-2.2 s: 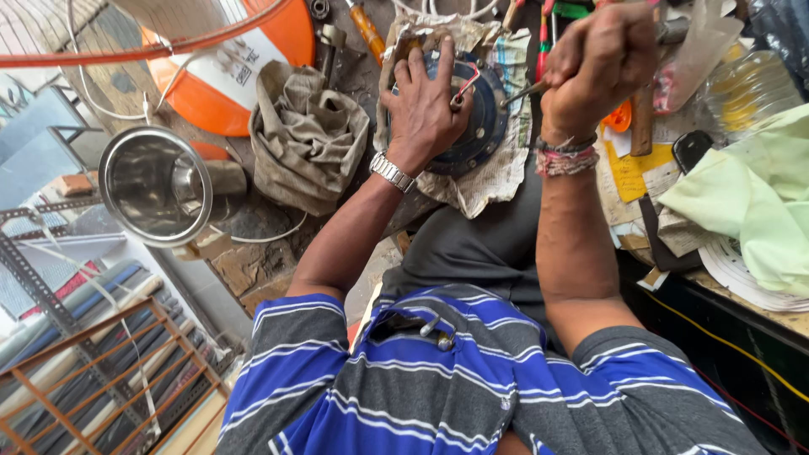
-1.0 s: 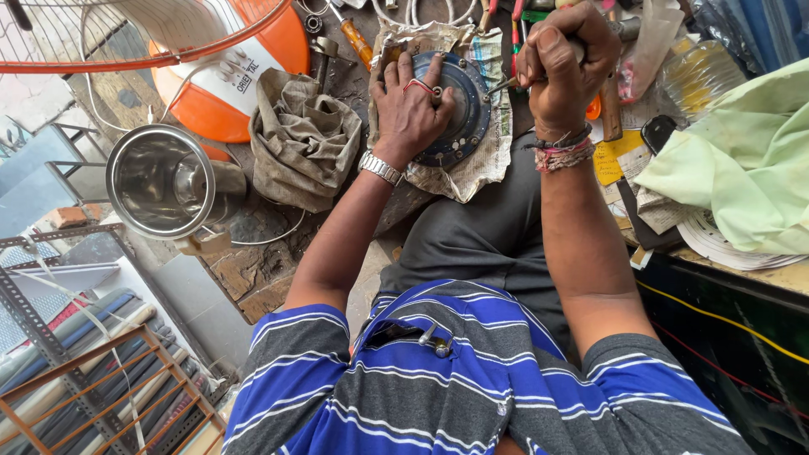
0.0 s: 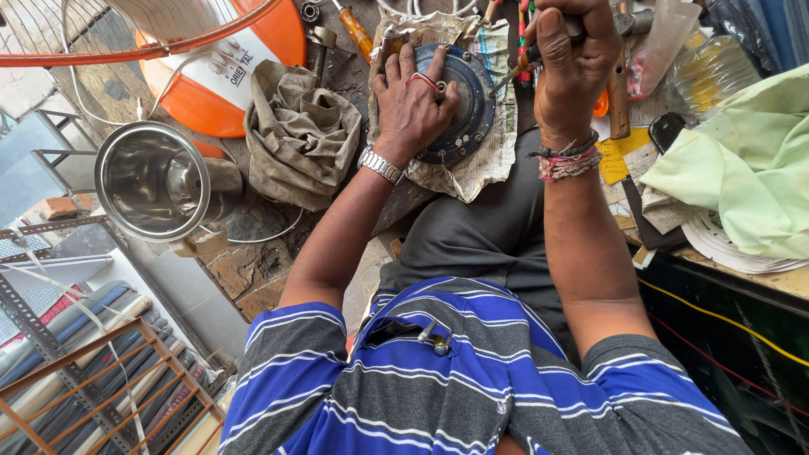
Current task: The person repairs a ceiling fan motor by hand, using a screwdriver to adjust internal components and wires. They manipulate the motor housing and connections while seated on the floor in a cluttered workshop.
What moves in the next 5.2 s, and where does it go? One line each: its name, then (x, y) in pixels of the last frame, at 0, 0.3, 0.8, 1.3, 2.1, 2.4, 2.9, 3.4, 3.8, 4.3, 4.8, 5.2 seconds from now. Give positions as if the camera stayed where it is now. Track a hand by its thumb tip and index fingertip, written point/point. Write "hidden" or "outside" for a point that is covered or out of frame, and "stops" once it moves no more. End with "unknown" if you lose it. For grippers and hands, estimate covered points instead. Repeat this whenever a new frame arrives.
dark-handled screwdriver: (528, 59) (528, 58) (523, 49) (526, 50) (519, 61) (543, 58) (532, 74) (527, 80) (532, 67) (518, 56) (516, 64) (504, 71)
left hand: (452, 87)/(438, 44) (452, 86)/(438, 44) (455, 86)/(438, 43) (456, 78)/(426, 27) (455, 87)/(439, 38) (448, 78)/(427, 34) (443, 82)/(429, 31) (441, 78)/(418, 43) (446, 78)/(416, 41) (448, 78)/(425, 35) stops
right hand: (546, 17)/(545, 13) (549, 16)/(548, 12) (530, 21)/(514, 30) outside (554, 6)/(552, 7) outside/(611, 8) (595, 20)/(581, 35) (568, 31)/(562, 41) (585, 14)/(571, 31) (540, 11)/(523, 19) (550, 11)/(535, 35) (518, 34)/(510, 48)

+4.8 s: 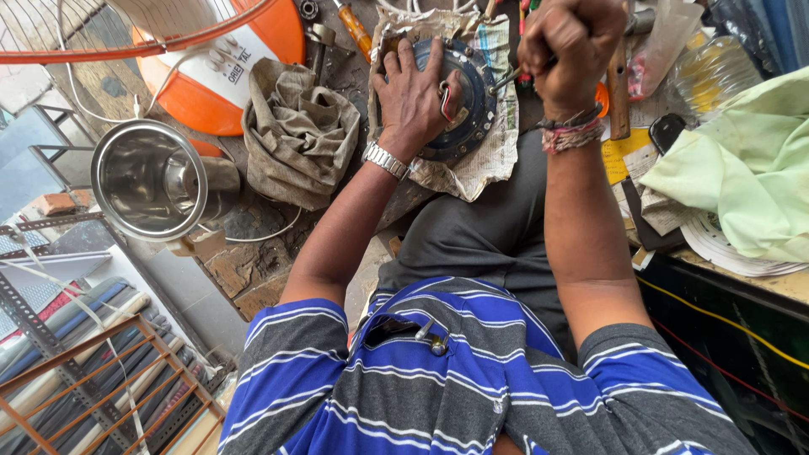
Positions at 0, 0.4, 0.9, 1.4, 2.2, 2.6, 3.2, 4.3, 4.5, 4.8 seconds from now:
round dark blue ceiling fan motor: (442, 100) (443, 99) (445, 96) (443, 98) (441, 115) (438, 118) (435, 114) (444, 121) (438, 116) (434, 116)
dark-handled screwdriver: (522, 70) (512, 77) (522, 53) (540, 45) (542, 80) (515, 71) (527, 75) stops
left hand: (451, 79)/(434, 38) (453, 77)/(433, 33) (456, 78)/(435, 33) (452, 73)/(427, 39) (459, 104)/(443, 61) (456, 112)/(429, 61) (441, 48)/(456, 77) (462, 42)/(464, 84) (452, 38)/(457, 80) (447, 38)/(452, 77)
right hand: (557, 17)/(541, 40) (524, 40)/(515, 53) (544, 39)/(528, 42) outside/(574, 4) (535, 108)/(549, 84) (514, 105)/(511, 82) (485, 112)/(499, 91) (553, 169)/(549, 174) (529, 168)/(526, 171) (531, 166)/(528, 170)

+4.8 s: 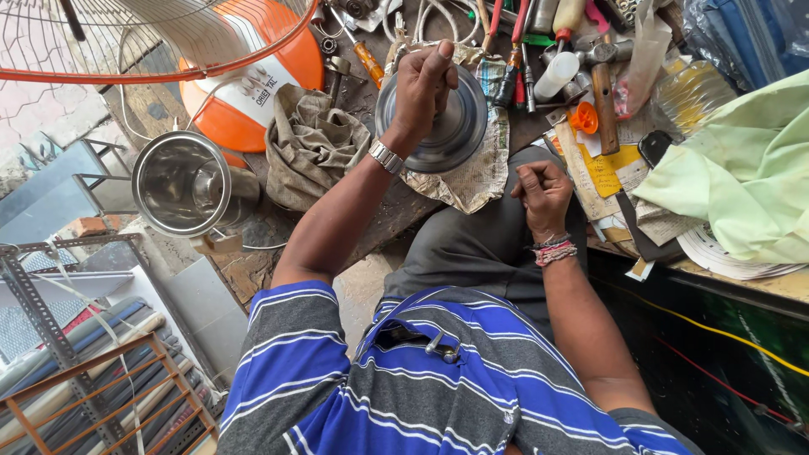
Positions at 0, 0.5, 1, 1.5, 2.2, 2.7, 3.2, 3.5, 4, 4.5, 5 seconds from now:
round dark blue ceiling fan motor: (431, 118) (438, 119) (438, 120) (435, 118) (439, 106) (431, 90) (439, 86) (442, 97) (432, 100) (437, 115) (429, 124)
wooden-handled hammer: (603, 94) (603, 94) (603, 94) (609, 84) (578, 131) (518, 143) (526, 137) (506, 158) (612, 103) (598, 85) (591, 97)
left hand: (441, 47)/(447, 84) (449, 64)/(455, 93) (448, 69)/(455, 97) (455, 120)/(434, 67) (419, 72)/(402, 46) (394, 64)/(435, 62) (403, 61)/(422, 48) (404, 75)/(415, 60) (406, 76)/(403, 60) (450, 94)/(417, 50) (452, 59)/(455, 89)
right hand: (523, 168)/(521, 173) (522, 169)/(520, 175) (600, 114)/(612, 108) (610, 114)/(630, 89) (568, 156)/(575, 141) (507, 165)/(495, 168) (517, 167)/(514, 171) (491, 190)/(507, 177) (587, 132)/(597, 127) (589, 116)/(603, 98) (477, 105)/(472, 103)

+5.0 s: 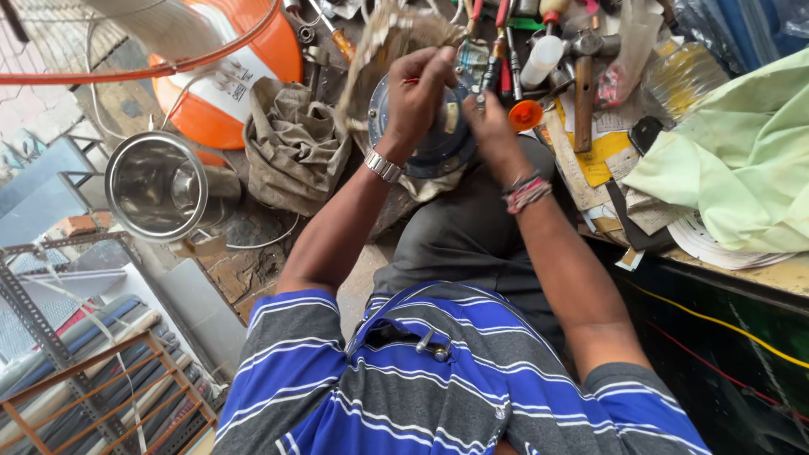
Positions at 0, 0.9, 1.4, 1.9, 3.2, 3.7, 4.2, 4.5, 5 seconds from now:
round dark blue ceiling fan motor: (423, 121) (425, 119) (423, 109) (426, 107) (434, 105) stops
small orange plastic funnel: (525, 115) (525, 115) (526, 114) (603, 18) (606, 13) (608, 19) (610, 24) stops
cream oil bottle with red nozzle cap: (554, 6) (554, 6) (554, 6) (554, 6) (554, 6) (546, 8) (539, 9) (488, 67) (479, 67)
left hand: (446, 55)/(450, 85) (448, 46)/(450, 81) (440, 41)/(443, 74) (441, 42)/(447, 72) (442, 134)/(397, 67) (450, 146)/(409, 75) stops
right hand: (472, 100)/(468, 98) (546, 161)/(548, 162) (515, 133)/(539, 112) (623, 27)/(644, 14) outside/(617, 2) unknown

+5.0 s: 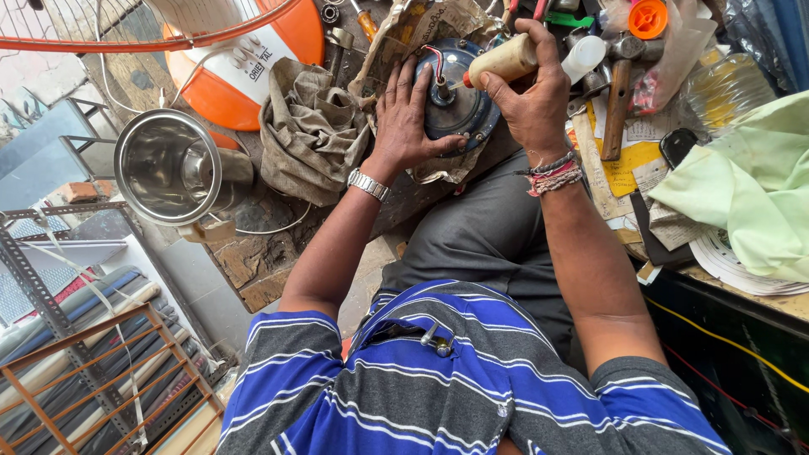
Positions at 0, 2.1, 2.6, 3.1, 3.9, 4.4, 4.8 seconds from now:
left hand: (463, 145)/(425, 65) (464, 142)/(428, 62) (465, 140)/(427, 60) (453, 102)/(457, 79) (453, 148)/(420, 86) (449, 99)/(463, 78) (469, 96)/(440, 87)

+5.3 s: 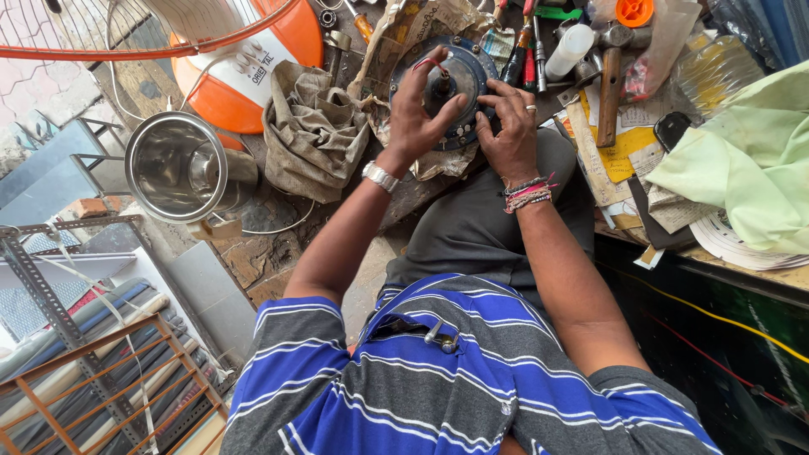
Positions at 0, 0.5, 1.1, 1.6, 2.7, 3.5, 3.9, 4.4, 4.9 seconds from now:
left hand: (465, 95)/(443, 49) (460, 28)/(468, 58) (474, 41)/(474, 65) (472, 21)/(483, 73) (439, 92)/(429, 80) (454, 79)/(435, 74) (420, 76)/(424, 48) (442, 89)/(446, 63) (439, 75)/(440, 63)

